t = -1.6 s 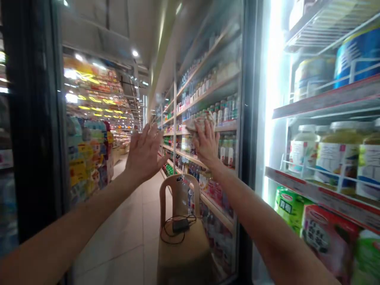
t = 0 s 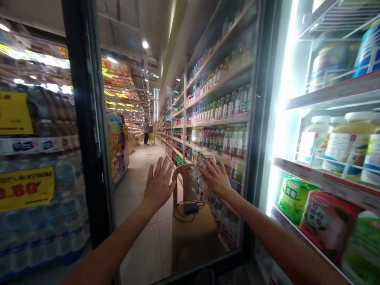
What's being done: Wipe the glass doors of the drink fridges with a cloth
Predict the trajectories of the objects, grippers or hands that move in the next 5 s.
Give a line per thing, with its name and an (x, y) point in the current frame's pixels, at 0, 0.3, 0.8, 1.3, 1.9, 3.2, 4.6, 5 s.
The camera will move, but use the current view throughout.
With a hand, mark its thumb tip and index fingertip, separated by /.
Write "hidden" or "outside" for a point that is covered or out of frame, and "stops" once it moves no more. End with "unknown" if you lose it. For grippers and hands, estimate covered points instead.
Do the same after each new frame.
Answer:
crumpled whitish cloth: (204, 165) (203, 160) (195, 180) (171, 164) (161, 178) (232, 196) (178, 213) (147, 228)
left hand: (174, 178)/(174, 164) (170, 182)/(171, 167) (163, 190)/(165, 174) (139, 196)/(140, 177) (139, 204)/(140, 184) (190, 207)/(194, 192) (144, 237)/(149, 216) (122, 249)/(128, 225)
right hand: (207, 171)/(202, 161) (204, 171)/(200, 160) (198, 183)/(192, 175) (172, 181)/(163, 173) (168, 189)/(158, 182) (229, 199)/(229, 187) (180, 221)/(172, 212) (151, 235)/(139, 225)

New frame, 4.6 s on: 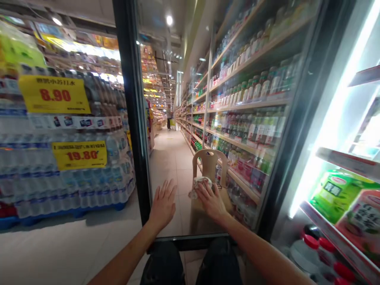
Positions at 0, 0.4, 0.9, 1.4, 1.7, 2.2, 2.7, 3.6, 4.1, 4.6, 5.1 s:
crumpled whitish cloth: (201, 187) (175, 194) (184, 185) (213, 179) (224, 174) (245, 180) (259, 195) (228, 169) (217, 152) (171, 170) (180, 141)
left hand: (173, 200)/(177, 185) (157, 204)/(161, 188) (162, 207)/(165, 190) (190, 205)/(194, 190) (199, 202)/(204, 187) (215, 200)/(220, 187) (218, 201)/(223, 188) (200, 187)/(204, 174) (181, 184)/(183, 168) (159, 183)/(158, 166) (163, 175)/(162, 158)
right hand: (202, 194)/(195, 185) (178, 200)/(169, 190) (188, 202)/(179, 192) (212, 197)/(209, 186) (219, 192)/(218, 182) (237, 190)/(239, 181) (253, 194)/(259, 187) (222, 182)/(220, 172) (209, 171)/(207, 160) (174, 176)/(167, 166) (181, 160)/(175, 149)

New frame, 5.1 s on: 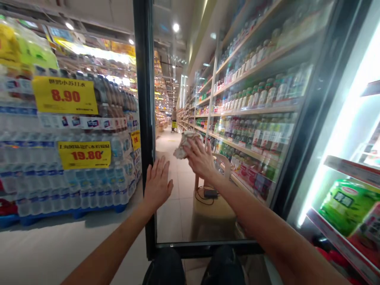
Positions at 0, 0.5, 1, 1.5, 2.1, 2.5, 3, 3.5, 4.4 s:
crumpled whitish cloth: (188, 145) (219, 149) (227, 155) (266, 143) (281, 151) (272, 126) (271, 115) (212, 114) (203, 126)
left hand: (171, 179)/(169, 162) (193, 170)/(194, 153) (206, 167)/(209, 152) (224, 166)/(228, 151) (232, 161)/(238, 147) (221, 148)/(225, 132) (206, 134)/(205, 115) (186, 135)/(182, 115) (176, 139)/(171, 121)
right hand: (188, 164)/(182, 153) (217, 161)/(214, 151) (226, 164)/(223, 154) (253, 159)/(254, 149) (271, 155)/(279, 144) (262, 136)/(264, 125) (252, 128)/(257, 115) (212, 131)/(209, 118) (208, 134)/(204, 122)

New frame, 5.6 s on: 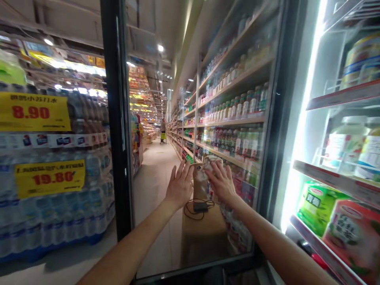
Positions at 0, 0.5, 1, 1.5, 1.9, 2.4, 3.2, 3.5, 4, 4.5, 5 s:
crumpled whitish cloth: (211, 165) (225, 161) (208, 163) (232, 185) (248, 192) (233, 186) (189, 176) (171, 196) (171, 175) (164, 165) (181, 167)
left hand: (191, 181)/(193, 167) (186, 191)/(189, 176) (177, 194)/(180, 178) (194, 200)/(197, 185) (207, 202)/(211, 187) (197, 206)/(200, 191) (159, 209)/(160, 192) (152, 211)/(152, 193) (177, 186)/(172, 171) (172, 184)/(174, 171) (184, 183)/(188, 172)
right hand: (213, 176)/(208, 167) (217, 179)/(214, 169) (206, 180)/(201, 171) (229, 191)/(228, 180) (242, 196)/(246, 183) (227, 196)/(227, 185) (190, 194)/(183, 185) (176, 202)/(165, 197) (199, 189)/(197, 176) (217, 197)/(213, 183) (217, 197)/(212, 183)

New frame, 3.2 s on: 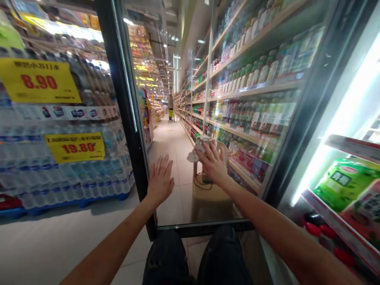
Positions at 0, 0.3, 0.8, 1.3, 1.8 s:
crumpled whitish cloth: (201, 149) (183, 166) (183, 146) (176, 136) (193, 138)
left hand: (172, 177)/(173, 162) (166, 178)/(165, 162) (189, 157)/(184, 142) (184, 155)/(186, 143) (196, 155)/(200, 144)
right hand: (201, 166)/(194, 157) (188, 172)/(178, 167) (210, 161)/(210, 149) (228, 170)/(225, 156) (228, 170)/(224, 157)

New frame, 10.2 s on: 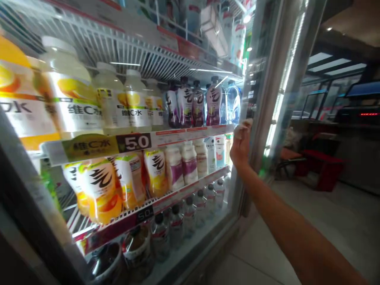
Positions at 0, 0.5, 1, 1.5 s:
crumpled whitish cloth: (242, 131) (230, 140) (239, 117) (188, 94)
right hand: (230, 138)/(231, 122) (225, 151)/(231, 134) (221, 131)/(222, 114) (173, 120)/(171, 89)

